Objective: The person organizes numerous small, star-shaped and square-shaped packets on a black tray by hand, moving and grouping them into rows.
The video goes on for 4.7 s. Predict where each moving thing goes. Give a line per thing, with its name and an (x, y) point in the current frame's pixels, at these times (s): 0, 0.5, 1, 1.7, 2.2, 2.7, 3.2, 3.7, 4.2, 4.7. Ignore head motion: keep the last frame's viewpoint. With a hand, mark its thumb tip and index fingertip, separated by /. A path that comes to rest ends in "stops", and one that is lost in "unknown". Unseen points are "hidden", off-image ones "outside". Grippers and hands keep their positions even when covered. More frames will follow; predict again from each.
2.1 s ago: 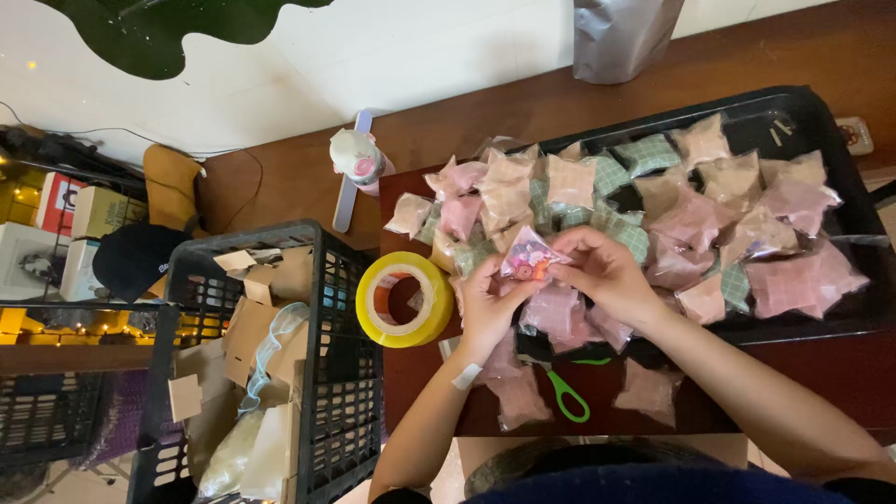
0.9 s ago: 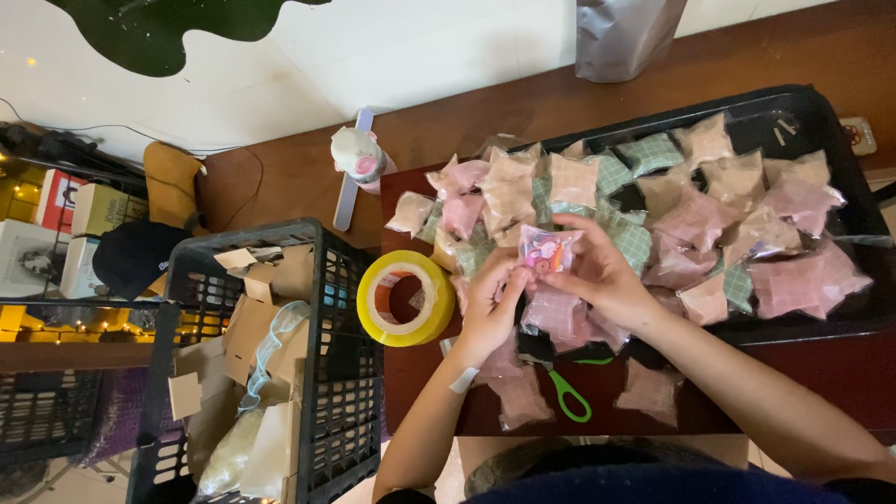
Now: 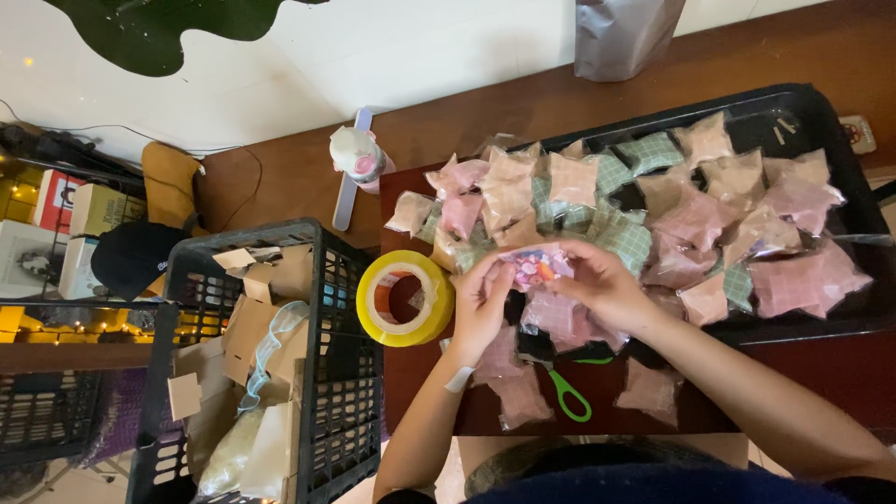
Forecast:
pink packet with orange and pink charms: (539, 266) (537, 272) (535, 262) (528, 249) (531, 247) (529, 247) (531, 256) (531, 258) (521, 266) (529, 260)
left hand: (510, 268)/(517, 249) (514, 275)/(525, 270) (510, 265)/(518, 248) (502, 260)/(510, 258) (509, 263)/(505, 255) (515, 273)/(505, 253) (511, 268)/(511, 242) (513, 270)/(513, 244) (507, 266)/(506, 257) (506, 265)/(506, 263)
right hand: (551, 286)/(541, 250) (547, 291)/(533, 257) (556, 273)/(556, 268) (551, 273)/(548, 233) (549, 277)/(555, 237) (556, 269)/(553, 244) (554, 273)/(543, 244) (553, 274)/(540, 248) (547, 280)/(538, 239) (541, 291)/(543, 249)

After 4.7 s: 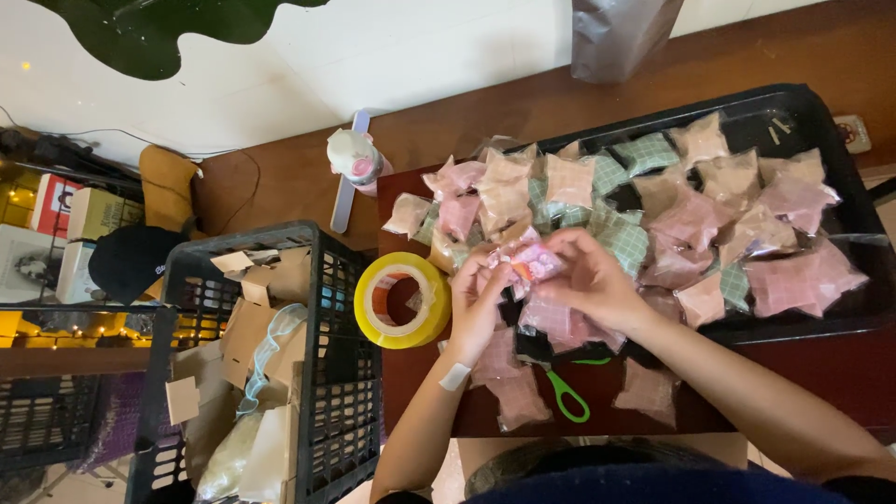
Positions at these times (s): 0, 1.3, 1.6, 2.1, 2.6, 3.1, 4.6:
left hand: (506, 267)/(506, 265) (517, 274)/(517, 263) (514, 273)/(511, 269) (518, 274)/(515, 257) (508, 266)/(506, 258) (522, 273)/(524, 260) (515, 268)/(516, 257)
right hand: (541, 293)/(542, 250) (557, 267)/(555, 258) (550, 277)/(550, 266) (555, 275)/(557, 267) (552, 276)/(543, 261) (557, 275)/(563, 259) (553, 276)/(553, 272)

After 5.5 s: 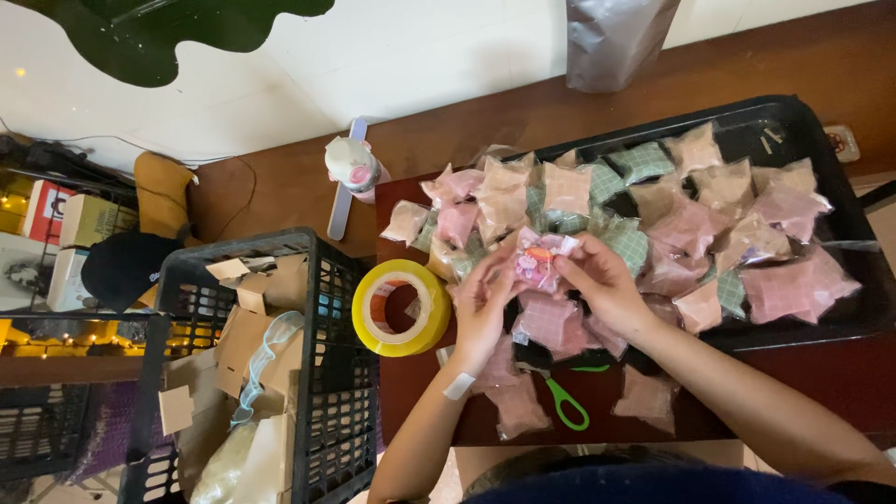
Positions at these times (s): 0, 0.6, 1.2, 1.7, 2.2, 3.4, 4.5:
pink packet with orange and pink charms: (539, 262) (539, 264) (531, 263) (533, 267) (625, 191) (626, 201) (765, 119)
left hand: (509, 272)/(512, 254) (511, 271)/(508, 245) (491, 268)/(501, 239) (512, 283)/(513, 252) (531, 285)/(523, 242) (499, 260)/(477, 232) (493, 263)/(476, 238)
right hand: (562, 262)/(556, 257) (545, 290)/(545, 256) (556, 273)/(558, 252) (556, 278)/(557, 246) (627, 206)/(627, 184) (629, 205)/(629, 194) (772, 183)/(779, 153)

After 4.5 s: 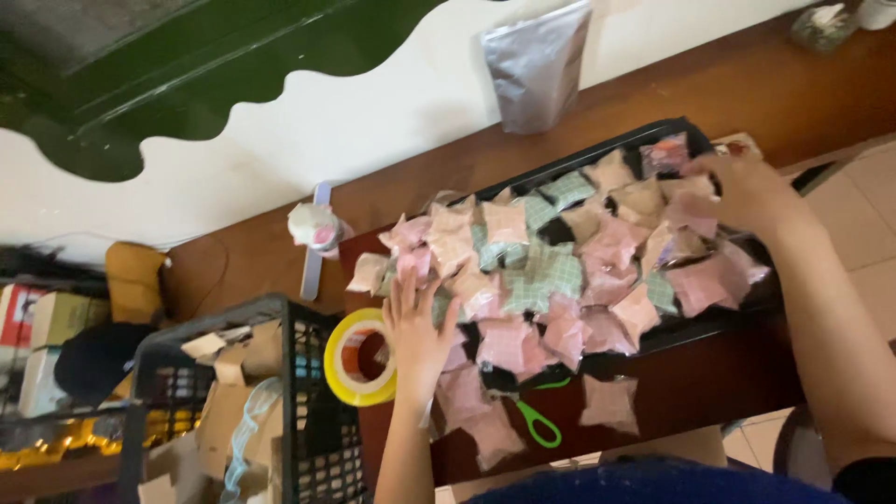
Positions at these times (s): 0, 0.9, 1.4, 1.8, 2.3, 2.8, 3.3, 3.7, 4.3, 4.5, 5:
pink packet with orange and pink charms: (693, 213) (716, 170) (730, 144) (713, 159) (694, 176) (702, 166) (710, 160) stops
beige packet with reddish charms: (687, 188) (687, 188) (687, 188) hidden hidden hidden (738, 184) (752, 185) (774, 179) stops
dusty pink packet with charms: (738, 269) (738, 269) (738, 269) (738, 269) (738, 269) (738, 269) (738, 269) (738, 269) (748, 232) (752, 218) (751, 242)
left hand: (456, 302)/(437, 280) (634, 290)/(652, 284) (660, 209)/(662, 187) (683, 201)/(661, 157) (665, 205)/(634, 199) (649, 179)/(637, 156) (658, 210)/(651, 167) (643, 197)/(635, 169) (681, 242)/(686, 210) (660, 246)/(664, 223) (664, 247)/(664, 216)
right hand: (691, 197)/(690, 170) (682, 239)/(670, 211) (710, 169)/(725, 147) (711, 171)/(702, 153) (703, 203)/(704, 183) (705, 191)/(709, 178) (728, 213)/(737, 191) (740, 217)/(753, 201) (682, 269)/(683, 227) (741, 241)/(746, 209) (747, 269)/(743, 246)

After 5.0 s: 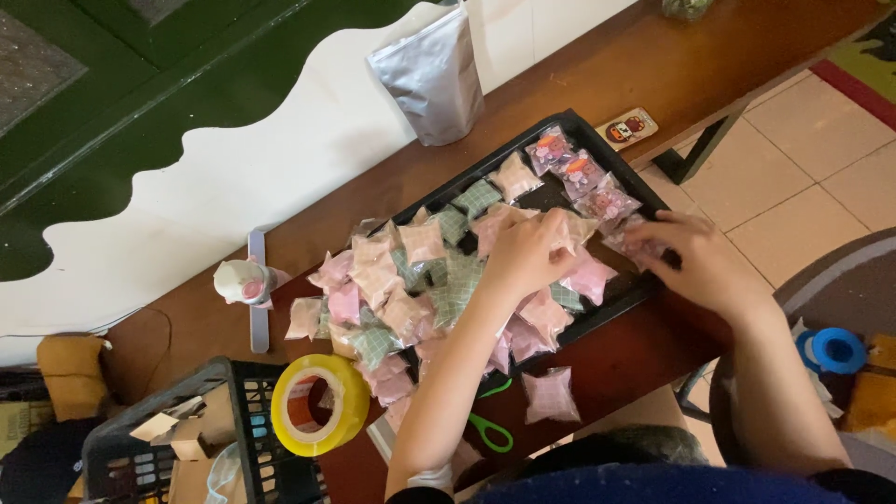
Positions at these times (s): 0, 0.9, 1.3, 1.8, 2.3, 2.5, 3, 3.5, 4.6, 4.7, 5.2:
dusty pink packet with charms: (633, 239) (622, 261) stops
tan packet with pink charms: hidden (561, 172) (541, 203) (537, 204) stops
pale peach square packet: (514, 176) (519, 187) (505, 180) (523, 179) (522, 174) (512, 168) (512, 165) (470, 177) (294, 372) (293, 370) (309, 359)
left hand: (566, 253)/(559, 223) (516, 196)/(513, 162) (513, 200)/(490, 164) (514, 188)/(515, 173) (506, 184)/(509, 169) (499, 169)/(498, 160) (500, 169)/(494, 159) (452, 182)/(447, 171) (278, 388)/(277, 372) (282, 386)/(280, 369) (312, 374)/(300, 356)
right hand: (640, 262)/(631, 241) (572, 181)/(577, 158) (565, 220)/(558, 203) (544, 230)/(547, 205) (556, 225)/(561, 206) (555, 226)/(563, 206) (558, 232)/(564, 218) (551, 228)/(554, 214) (332, 367)/(333, 363) (326, 369)/(323, 358) (322, 371)/(315, 355)

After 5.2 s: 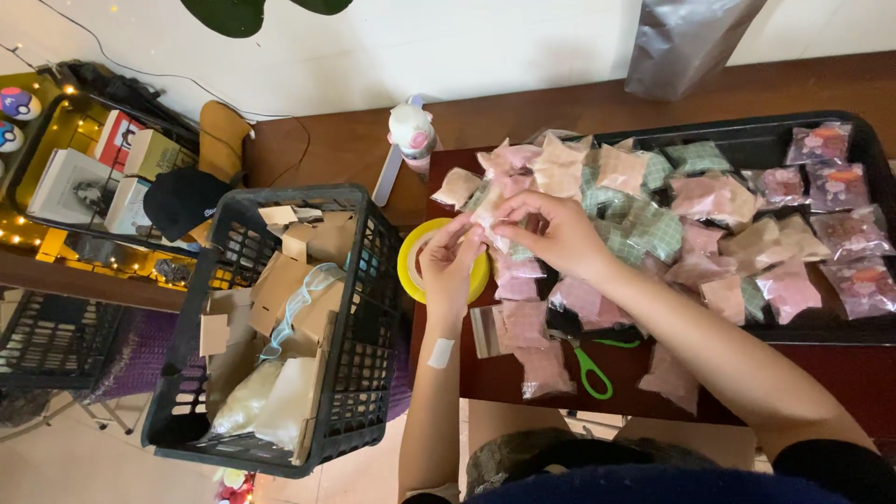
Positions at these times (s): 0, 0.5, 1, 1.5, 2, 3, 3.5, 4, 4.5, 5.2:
pale peach square packet: (491, 217) (495, 221) (497, 228) (496, 216) (502, 207) (519, 205) (522, 219) (565, 219) (822, 146) (747, 161)
left hand: (476, 234)/(469, 214) (481, 232)/(476, 217) (479, 229)/(479, 221) (468, 230)/(472, 226) (495, 234)/(491, 228) (504, 237)/(500, 232) (507, 240)/(498, 230) (541, 227)/(532, 217) (568, 237)/(565, 224) (583, 244)/(580, 230)
right hand: (503, 233)/(501, 216) (505, 231)/(508, 217) (512, 227)/(509, 222) (525, 230)/(521, 225) (518, 216)/(515, 206) (517, 214)/(534, 186) (517, 235)/(510, 194) (581, 215)/(572, 185) (831, 142)/(860, 127) (769, 244)/(790, 219)

